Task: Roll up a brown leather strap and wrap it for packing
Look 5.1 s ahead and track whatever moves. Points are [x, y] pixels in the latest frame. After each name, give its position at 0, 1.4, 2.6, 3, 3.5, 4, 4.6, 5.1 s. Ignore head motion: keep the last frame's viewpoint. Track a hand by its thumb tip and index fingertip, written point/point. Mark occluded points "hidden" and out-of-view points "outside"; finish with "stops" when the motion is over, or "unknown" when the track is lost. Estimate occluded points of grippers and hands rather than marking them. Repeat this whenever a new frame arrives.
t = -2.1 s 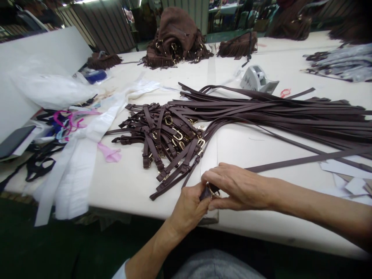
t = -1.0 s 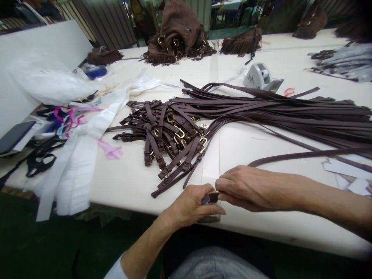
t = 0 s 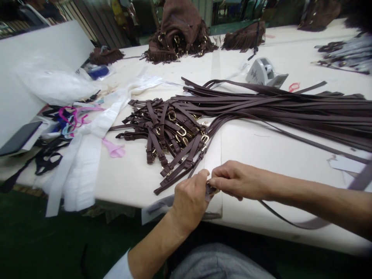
brown leather strap: [285, 220] [184, 150] [140, 182] [140, 172] [149, 170] [132, 166] [105, 225] [83, 159]
translucent white wrapping sleeve: [158, 208] [152, 214] [126, 219] [141, 198] [149, 174] [132, 166] [105, 225] [83, 159]
left hand: [214, 187]/[208, 179] [183, 171]/[181, 158] [155, 154]/[162, 157] [124, 129]/[116, 111] [129, 131]/[144, 136] [108, 142]/[116, 163] unknown
right hand: [212, 183]/[223, 195] [195, 133]/[205, 136] [161, 144]/[158, 143] [143, 174]/[140, 169] [147, 154]/[153, 171] [137, 176]/[137, 156] [137, 170]/[119, 164] [150, 205]/[137, 177]

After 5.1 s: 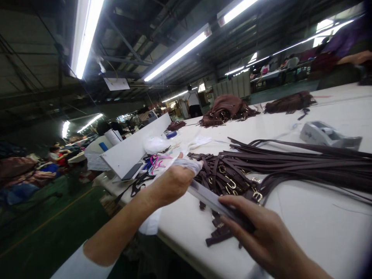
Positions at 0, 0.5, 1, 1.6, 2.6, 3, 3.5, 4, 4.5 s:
brown leather strap: [201, 190] [194, 157] [202, 155] [222, 164] [245, 185] [234, 215] [235, 190] [243, 198] [256, 232]
translucent white wrapping sleeve: [201, 190] [194, 157] [202, 155] [222, 164] [245, 185] [234, 215] [235, 190] [242, 194] [256, 232]
left hand: [196, 175]/[208, 172] [170, 97]/[192, 100] [202, 129]/[206, 122] [222, 146]/[235, 176] [258, 205]/[253, 206] [252, 238]/[239, 243] [223, 176]/[247, 188] [249, 191]/[255, 195] outside/[280, 270]
right hand: [226, 224]/[220, 204] [196, 180]/[187, 197] [241, 205]/[236, 216] [233, 159]/[216, 156] [260, 212]/[241, 216] [280, 239]/[269, 237] [254, 207]/[244, 203] [243, 224]/[238, 241] [287, 249]/[291, 263]

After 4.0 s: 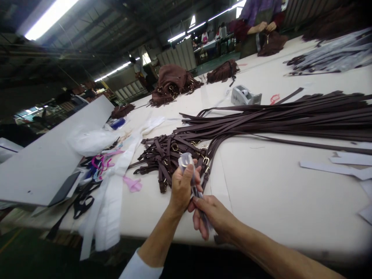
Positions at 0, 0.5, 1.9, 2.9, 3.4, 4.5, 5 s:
brown leather strap: [189, 172] [204, 195] [230, 199] [240, 183] [239, 182] [230, 168] [225, 168]
translucent white wrapping sleeve: [188, 169] [204, 195] [230, 199] [240, 183] [239, 182] [230, 168] [225, 168]
tan and white paper strip: hidden hidden outside outside outside [371, 143] [240, 175]
left hand: [191, 165]/[198, 165] [233, 227]/[222, 213] [239, 234]/[236, 224] [251, 202]/[252, 196] [244, 198]/[247, 195] [234, 179]/[232, 173] [224, 170]/[226, 164]
right hand: [193, 196]/[191, 211] [224, 198]/[227, 207] [235, 226]/[244, 238] [259, 204]/[251, 200] [257, 199]/[255, 203] outside [244, 178]/[245, 174]

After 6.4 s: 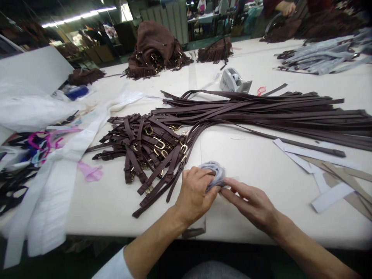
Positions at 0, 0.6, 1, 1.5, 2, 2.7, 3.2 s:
brown leather strap: [212, 174] [205, 173] [202, 167] [203, 171] stops
translucent white wrapping sleeve: [212, 174] [205, 173] [203, 167] [203, 171] stops
tan and white paper strip: [219, 192] [217, 195] [212, 185] [208, 181] [210, 181] [206, 184] [209, 185]
left hand: [219, 187]/[218, 183] [213, 187]/[214, 184] [207, 175]/[206, 176] [209, 185]/[212, 184] [206, 190]/[212, 183] [206, 187]/[209, 181] [204, 186]/[210, 185]
right hand: [233, 197]/[223, 191] [231, 195]/[222, 192] [228, 193]/[215, 192] [220, 188]/[213, 189] [215, 183]/[213, 189] [211, 184]/[209, 185] [218, 187]/[209, 188]

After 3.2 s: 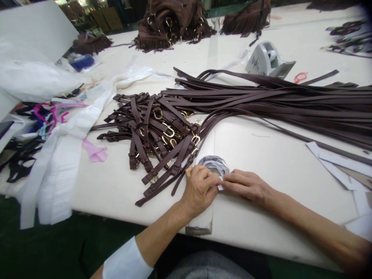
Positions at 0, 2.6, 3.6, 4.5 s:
brown leather strap: [213, 170] hidden [214, 155] [235, 157]
translucent white wrapping sleeve: [213, 170] hidden [214, 155] [235, 157]
tan and white paper strip: [220, 184] hidden [233, 164] [233, 162]
small piece of clear tape: hidden [301, 68] [235, 161] [237, 161]
right hand: [232, 189]/[221, 188] [297, 79]/[294, 89] [227, 166]/[238, 178] [242, 166]/[249, 166]

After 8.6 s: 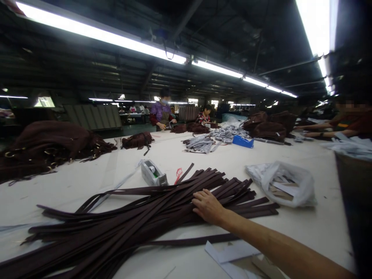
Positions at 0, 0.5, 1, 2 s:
brown leather strap: [160, 243] [160, 243] [176, 234] [157, 154]
right hand: [195, 210]/[195, 206] outside [177, 243]/[174, 239] [275, 199]/[261, 187]

